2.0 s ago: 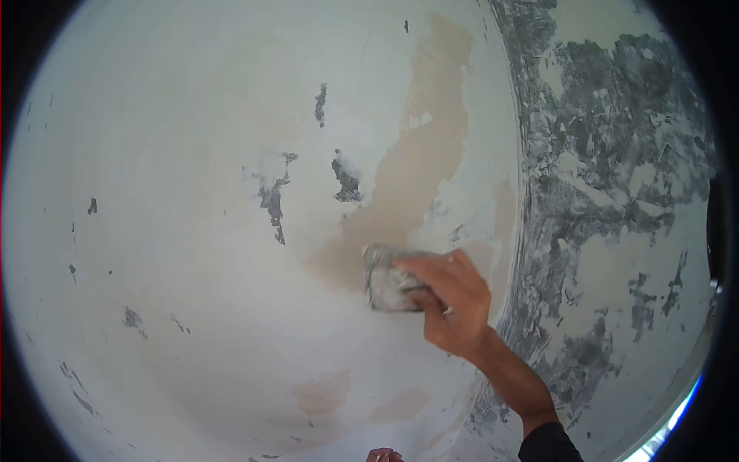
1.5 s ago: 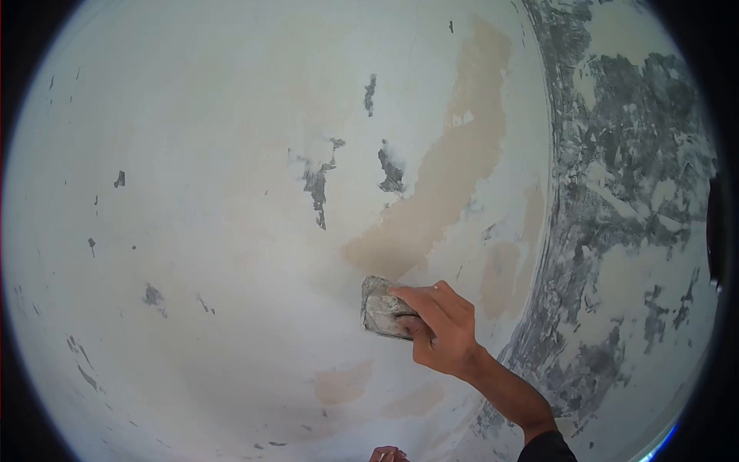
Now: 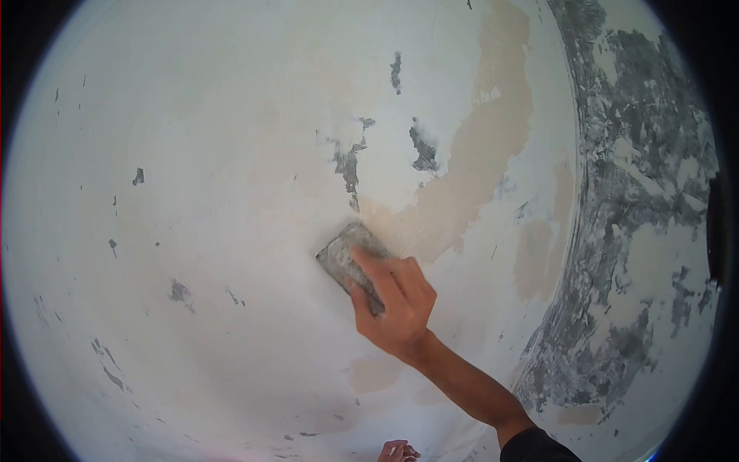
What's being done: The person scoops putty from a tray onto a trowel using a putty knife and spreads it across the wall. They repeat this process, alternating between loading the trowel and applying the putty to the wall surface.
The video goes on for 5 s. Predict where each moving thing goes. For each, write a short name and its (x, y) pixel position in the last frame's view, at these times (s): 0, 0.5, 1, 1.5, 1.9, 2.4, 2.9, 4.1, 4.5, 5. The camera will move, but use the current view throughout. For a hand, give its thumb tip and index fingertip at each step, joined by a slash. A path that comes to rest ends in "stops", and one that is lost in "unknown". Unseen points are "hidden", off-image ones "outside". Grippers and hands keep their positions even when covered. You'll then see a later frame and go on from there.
rectangular plastering trowel: (356, 266) (347, 288) (373, 260) (429, 330) (411, 294) (389, 340) (377, 224) (422, 303) (374, 324) (359, 222)
right hand: (364, 283)/(360, 256) (355, 305)/(348, 281) (381, 277)/(377, 253) (442, 325)/(431, 298) (422, 308)/(421, 291) (404, 343)/(394, 330) (395, 234)/(366, 220) (423, 312)/(434, 291) (382, 334)/(379, 317) (362, 241)/(367, 214)

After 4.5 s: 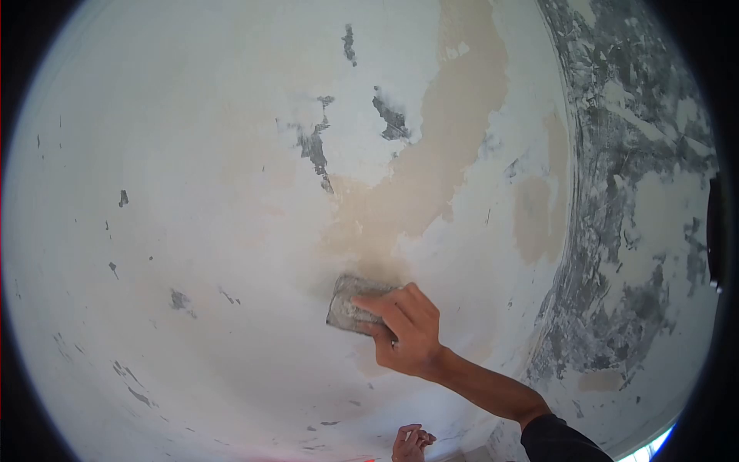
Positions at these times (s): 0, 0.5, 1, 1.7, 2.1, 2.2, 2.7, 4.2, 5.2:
rectangular plastering trowel: (364, 307) (328, 204) (320, 180) (313, 334) (326, 433) (327, 457) outside outside outside
left hand: (415, 433)/(418, 426) (418, 430)/(421, 423) (407, 432)/(411, 425) (405, 428)/(409, 420) outside/(332, 457) outside outside outside outside
right hand: (375, 317)/(367, 299) (336, 222)/(333, 194) (335, 185)/(323, 155) (343, 330)/(313, 325) (328, 438)/(310, 419) outside/(308, 446) outside outside outside

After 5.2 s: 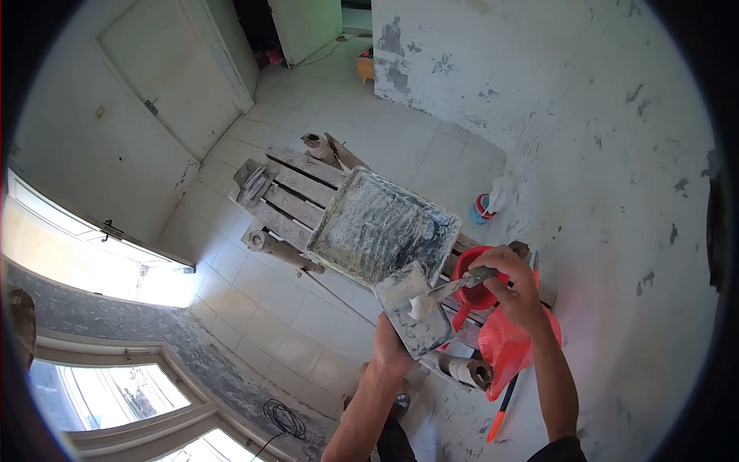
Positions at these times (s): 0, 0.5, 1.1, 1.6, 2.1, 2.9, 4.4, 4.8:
rectangular plastering trowel: (412, 310) (421, 400) outside outside hidden hidden hidden hidden
putty knife: (455, 285) (513, 395) (394, 298) (395, 311) hidden hidden hidden hidden
left hand: (401, 301)/(418, 289) (400, 384)/(438, 374) outside/(297, 461) outside unknown
right hand: (486, 283)/(476, 269) (532, 358)/(541, 358) (393, 299)/(393, 298) (423, 407)/(424, 386) unknown

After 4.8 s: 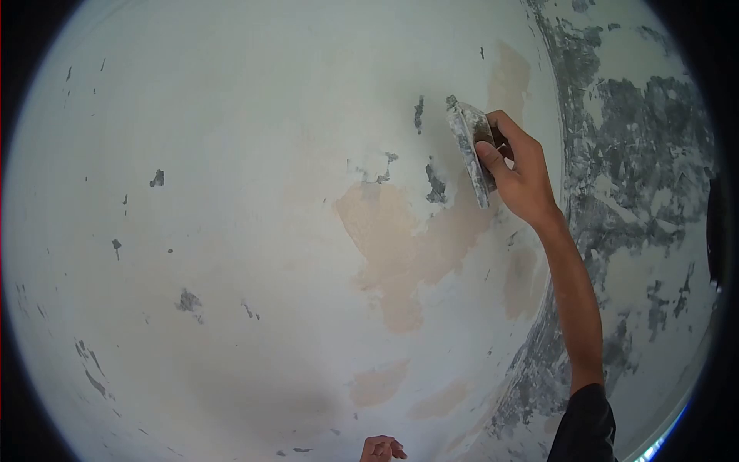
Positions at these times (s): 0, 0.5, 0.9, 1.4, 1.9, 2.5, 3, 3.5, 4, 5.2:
rectangular plastering trowel: (471, 150) (429, 275) (393, 148) (384, 240) (376, 184) (353, 169) (416, 319) (362, 218) (424, 286) (410, 310)
left hand: (387, 441)/(394, 438) (400, 450)/(406, 445) (405, 450)/(409, 446) (401, 455)/(406, 451) (399, 453)/(406, 448) (412, 445)/(420, 441) (414, 449)/(422, 444) (419, 450)/(425, 444) (413, 452)/(417, 448) (410, 453)/(415, 448)
right hand: (484, 145)/(478, 136) (454, 267)/(443, 251) (419, 150)/(405, 126) (413, 234)/(390, 218) (413, 192)/(380, 199) (395, 172)/(356, 181) (444, 310)/(415, 307) (398, 209)/(366, 204) (447, 285)/(432, 267) (427, 320)/(409, 311)

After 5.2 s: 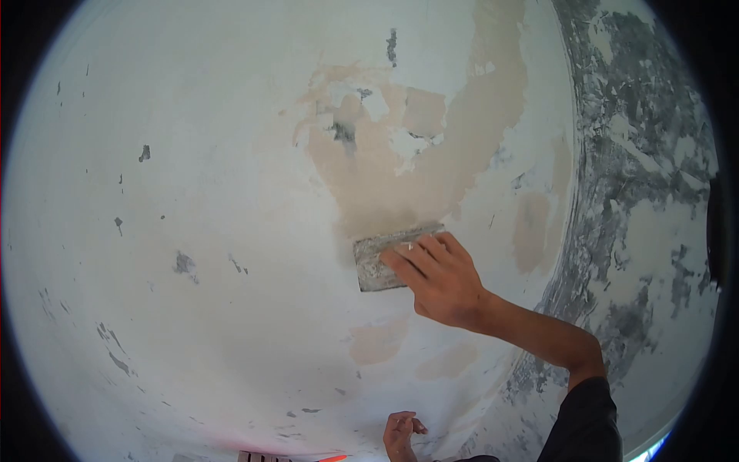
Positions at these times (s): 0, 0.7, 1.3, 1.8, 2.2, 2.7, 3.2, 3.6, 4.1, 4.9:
rectangular plastering trowel: (396, 258) (392, 265) (402, 244) (344, 354) (370, 326) (314, 342) (322, 310) (323, 331) (329, 317) (326, 335)
left hand: (408, 418)/(415, 413) (407, 418)/(412, 413) (403, 419)/(408, 414) (396, 431)/(401, 426) (381, 436)/(386, 430) (372, 445)/(377, 441) (370, 441)/(374, 437) (372, 440)/(376, 436) (375, 440)/(379, 437) (379, 437)/(383, 433)
right hand: (417, 269)/(393, 258) (401, 281)/(385, 268) (419, 256)/(410, 237) (356, 353)/(349, 335) (381, 329)/(374, 310) (333, 355)/(306, 357) (337, 323)/(312, 322) (337, 344)/(313, 347) (345, 334)/(320, 335) (348, 341)/(318, 336)

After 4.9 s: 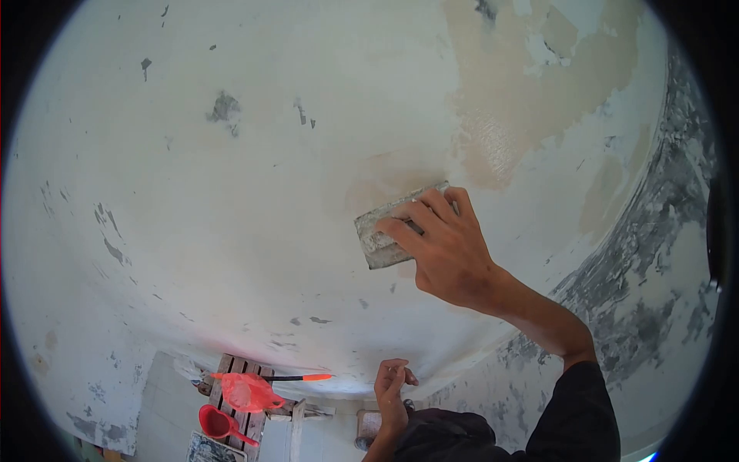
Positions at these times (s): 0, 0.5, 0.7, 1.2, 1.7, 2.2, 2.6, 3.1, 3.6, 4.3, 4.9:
rectangular plastering trowel: (401, 226) (388, 213) (389, 234) (377, 244) (358, 244) (389, 205) (413, 241) (435, 234) (453, 225) (452, 203) (446, 243)
left hand: (401, 368)/(405, 364) (397, 367)/(402, 364) (392, 366)/(396, 363) (392, 369)/(396, 365) (391, 372)/(395, 368) (392, 375)/(396, 370) (396, 374)/(401, 370) (390, 376)/(395, 371) (394, 376)/(398, 372) (408, 373)/(412, 368) (415, 373)/(418, 367)
right hand: (424, 240)/(392, 226) (395, 238)/(374, 230) (394, 260)/(374, 254) (384, 262)/(361, 261) (375, 263)/(345, 263) (409, 223)/(371, 215) (431, 258)/(392, 251) (454, 249)/(420, 240) (472, 240)/(438, 230) (467, 226)/(436, 210) (468, 245)/(457, 226)

